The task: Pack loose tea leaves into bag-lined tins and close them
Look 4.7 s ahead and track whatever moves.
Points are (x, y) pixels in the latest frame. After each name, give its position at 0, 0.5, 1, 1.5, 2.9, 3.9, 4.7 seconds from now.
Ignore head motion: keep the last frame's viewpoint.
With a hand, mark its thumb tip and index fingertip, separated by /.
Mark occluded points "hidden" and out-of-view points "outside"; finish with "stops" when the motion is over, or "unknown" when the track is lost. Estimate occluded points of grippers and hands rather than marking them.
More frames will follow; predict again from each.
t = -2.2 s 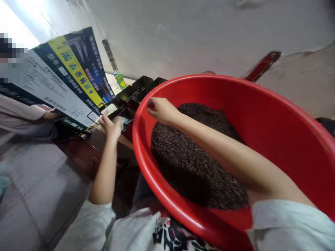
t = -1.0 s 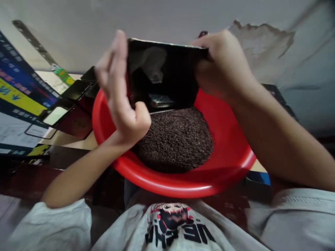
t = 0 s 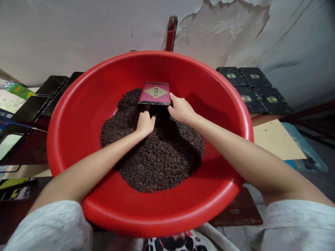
maroon rectangular tea tin: (155, 98) (152, 101) (159, 102) (161, 98) (162, 109) (170, 101) (175, 106)
black tin lid with gold inside: (156, 112) (158, 117) (123, 119) hidden hidden (111, 122) (111, 122)
translucent plastic liner bag: hidden hidden hidden (157, 96) (140, 99) (147, 95) (152, 112)
left hand: (154, 116)/(149, 108) (155, 120)/(156, 114) (119, 127)/(126, 121) (124, 120)/(126, 115) (152, 92)/(134, 90) (154, 125)/(165, 104) (148, 138)/(151, 127)
right hand: (170, 107)/(169, 95) (172, 107)/(168, 94) (177, 102)/(173, 96) (184, 87)/(173, 81) (149, 111)/(150, 110) (163, 115)/(166, 113) (164, 119)/(166, 123)

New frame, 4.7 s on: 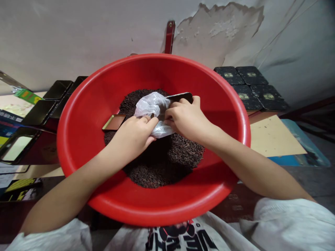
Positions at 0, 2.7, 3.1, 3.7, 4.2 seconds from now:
maroon rectangular tea tin: (175, 105) (153, 110) (160, 106) (160, 101) (160, 100)
translucent plastic liner bag: (153, 112) (148, 102) (158, 99) (160, 97) (160, 96)
right hand: (165, 118)/(167, 121) (163, 127)/(158, 93) (166, 127)/(163, 92) (167, 116)/(172, 90) (167, 116)/(171, 91)

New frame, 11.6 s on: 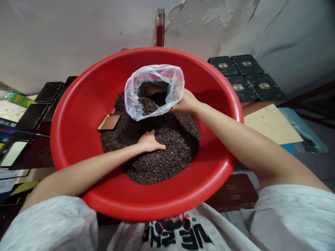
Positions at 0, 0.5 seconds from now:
left hand: (166, 148)/(157, 136) (174, 112)/(170, 106)

